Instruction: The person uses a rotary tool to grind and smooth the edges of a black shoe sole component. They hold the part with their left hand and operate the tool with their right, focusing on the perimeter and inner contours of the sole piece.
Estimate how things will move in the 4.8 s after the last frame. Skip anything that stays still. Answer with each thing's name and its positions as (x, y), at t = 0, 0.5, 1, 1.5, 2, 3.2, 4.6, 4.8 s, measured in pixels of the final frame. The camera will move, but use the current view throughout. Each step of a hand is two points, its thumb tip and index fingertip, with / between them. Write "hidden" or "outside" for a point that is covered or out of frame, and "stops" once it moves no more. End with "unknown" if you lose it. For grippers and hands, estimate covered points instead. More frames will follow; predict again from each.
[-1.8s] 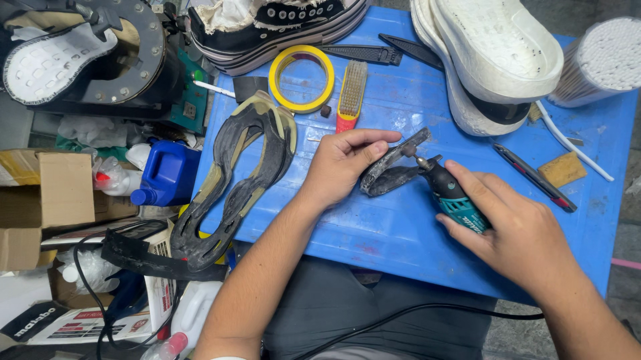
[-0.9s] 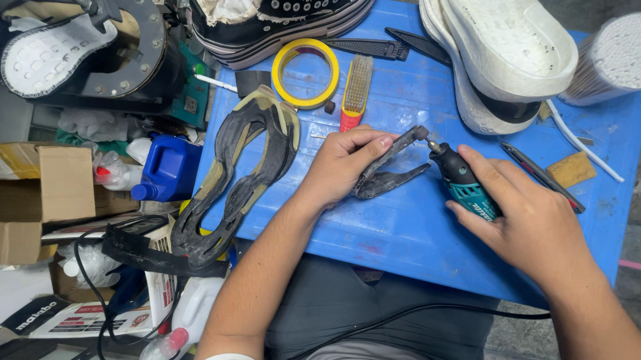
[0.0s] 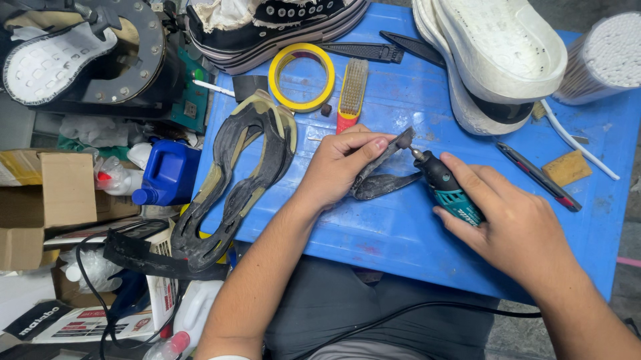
black U-shaped sole piece: (383, 162) (384, 160) (384, 161) (381, 159) (386, 151) (399, 149) (397, 155) (398, 154)
teal and black rotary tool: (452, 196) (457, 191) (461, 191) (453, 194) (461, 195) (466, 192) (445, 210) (452, 203)
left hand: (385, 145)/(397, 138) (386, 145)/(398, 137) (383, 144)/(396, 138) (381, 142)/(395, 137) (376, 137)/(390, 121) (387, 153)/(396, 139) stops
right hand: (441, 219)/(443, 156) (443, 212)/(450, 149) (447, 211)/(457, 151) (440, 214)/(448, 154) (450, 218)/(454, 155) (467, 219)/(455, 152) (447, 234)/(433, 176) (451, 225)/(447, 169)

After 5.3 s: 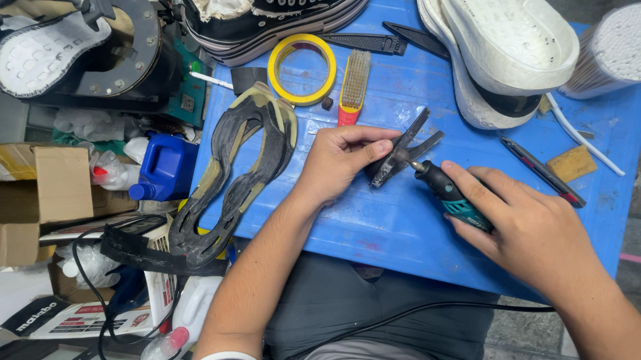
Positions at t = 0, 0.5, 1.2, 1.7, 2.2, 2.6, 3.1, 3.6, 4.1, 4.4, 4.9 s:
black U-shaped sole piece: (400, 149) (401, 151) (400, 152) (399, 152) (402, 149) (400, 152) (396, 158) (397, 157) (396, 154) (395, 154) (384, 135)
teal and black rotary tool: (456, 201) (454, 204) (454, 204) (448, 207) (465, 194) (444, 213) (455, 202) (440, 218) (442, 211) (438, 218) (473, 228)
left hand: (388, 146)/(396, 133) (391, 147)/(399, 135) (387, 146)/(393, 133) (389, 146)/(385, 136) (388, 144)/(383, 136) (388, 144)/(380, 138) (388, 144)/(369, 143) (388, 144)/(366, 140) (387, 141)/(361, 142) (386, 140)/(358, 143) (369, 122)/(346, 133)
right hand: (455, 222)/(446, 164) (456, 226)/(445, 170) (457, 227)/(446, 171) (453, 228)/(438, 175) (461, 217)/(459, 156) (445, 236)/(431, 180) (458, 223)/(447, 170) (447, 239)/(429, 188) (446, 230)/(432, 181) (445, 241)/(425, 192) (457, 250)/(457, 185)

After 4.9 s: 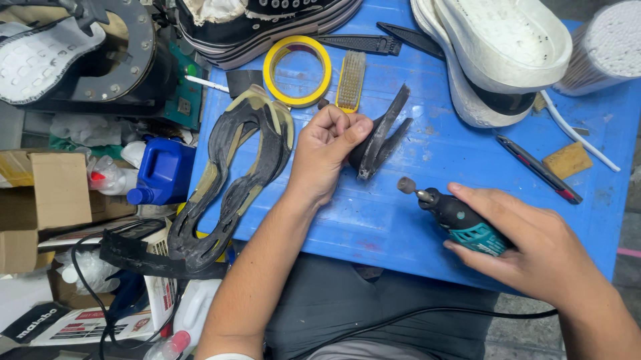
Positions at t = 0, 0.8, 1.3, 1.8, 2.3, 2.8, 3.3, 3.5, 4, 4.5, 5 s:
black U-shaped sole piece: (381, 136) (399, 99) (399, 114) stops
teal and black rotary tool: (471, 228) (499, 193) (480, 182) (473, 178) (464, 184) (459, 187) (457, 191) (458, 190) (458, 192) (462, 192) (456, 199)
left hand: (366, 124)/(344, 135) (394, 119)/(380, 130) (393, 112)/(386, 137) (389, 105)/(386, 136) (389, 105)/(385, 134) (388, 105)/(385, 133) (388, 106)/(383, 134) (388, 107)/(383, 135) (386, 105)/(385, 132) (391, 106)/(382, 136) (396, 110)/(384, 138)
right hand: (455, 250)/(454, 185) (483, 222)/(491, 156) (468, 209)/(469, 135) (460, 207)/(462, 134) (457, 212)/(454, 142) (455, 213)/(449, 148) (452, 218)/(445, 150) (448, 215)/(448, 155) (450, 217)/(448, 153) (455, 216)/(456, 152) (455, 224)/(449, 161)

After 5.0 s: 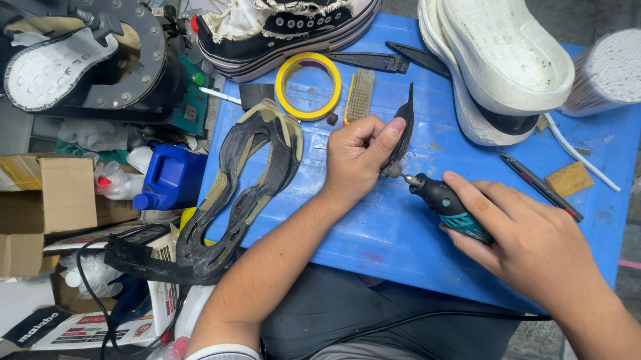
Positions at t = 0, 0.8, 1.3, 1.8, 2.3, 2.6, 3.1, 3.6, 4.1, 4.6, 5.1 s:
black U-shaped sole piece: (401, 130) (386, 120) (401, 153) (396, 143) (393, 148) (399, 145) (382, 132) (399, 156) stops
teal and black rotary tool: (456, 213) (468, 212) (489, 204) (484, 200) (481, 205) (483, 200) (495, 210) (474, 194) (461, 202) (467, 198) (461, 204)
left hand: (398, 126)/(386, 153) (371, 111)/(386, 124) (394, 138)/(402, 114) (398, 132)/(401, 108) (397, 122)/(413, 116) (402, 133)/(411, 105) (368, 113)/(381, 86) (403, 140)/(409, 118) (403, 144)/(410, 121) (405, 145)/(409, 123) (403, 145)/(407, 127)
right hand: (454, 237)/(449, 176) (457, 234)/(461, 170) (468, 223)/(485, 162) (465, 219)/(482, 158) (462, 224)/(477, 165) (466, 222)/(478, 161) (472, 230)/(492, 166) (461, 214)/(470, 157) (453, 225)/(455, 169) (459, 217)/(464, 162) (459, 227)/(456, 171)

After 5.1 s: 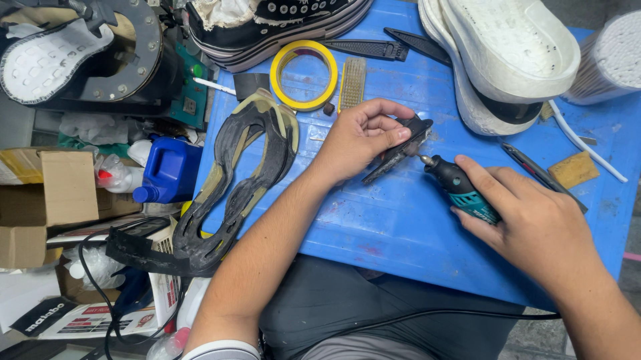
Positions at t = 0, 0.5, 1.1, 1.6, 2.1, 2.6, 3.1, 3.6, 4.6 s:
teal and black rotary tool: (465, 195) (462, 193) (448, 204) (456, 201) (472, 188) (482, 182) (465, 191) (475, 187) (464, 194)
left hand: (406, 134)/(410, 115) (405, 129)/(405, 116) (405, 126)/(390, 119) (401, 128)/(380, 124) (402, 127)/(380, 125) (398, 135)/(387, 126) (398, 134)/(386, 128) (399, 135)/(383, 130) (397, 134)/(379, 129)
right hand: (463, 218)/(460, 161) (460, 213)/(458, 160) (448, 227)/(443, 172) (450, 218)/(450, 165) (459, 209)/(468, 153) (465, 204)/(481, 144) (453, 215)/(462, 156) (461, 208)/(475, 151) (455, 216)/(463, 158)

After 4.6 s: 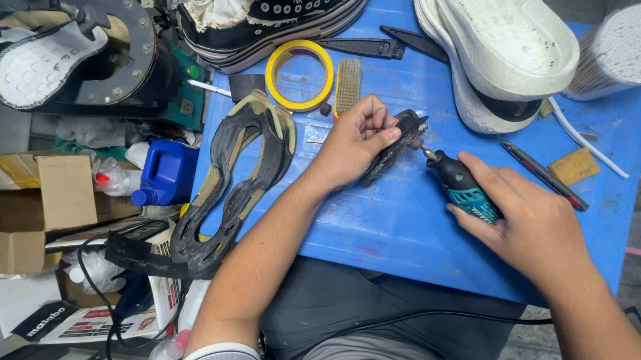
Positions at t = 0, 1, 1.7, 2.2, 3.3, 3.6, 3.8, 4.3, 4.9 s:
teal and black rotary tool: (465, 192) (448, 206) (445, 207) (437, 215) (440, 215) (441, 211) (433, 217) (435, 217) (434, 225)
left hand: (396, 132)/(378, 127) (399, 125)/(378, 123) (398, 124)/(374, 122) (396, 124)/(373, 120) (398, 120)/(374, 122) stops
right hand: (455, 215)/(464, 156) (445, 226)/(441, 172) (444, 226)/(438, 175) (440, 235)/(427, 183) (443, 235)/(432, 183) (444, 231)/(433, 179) (438, 237)/(424, 187) (441, 236)/(426, 187) (438, 247)/(420, 197)

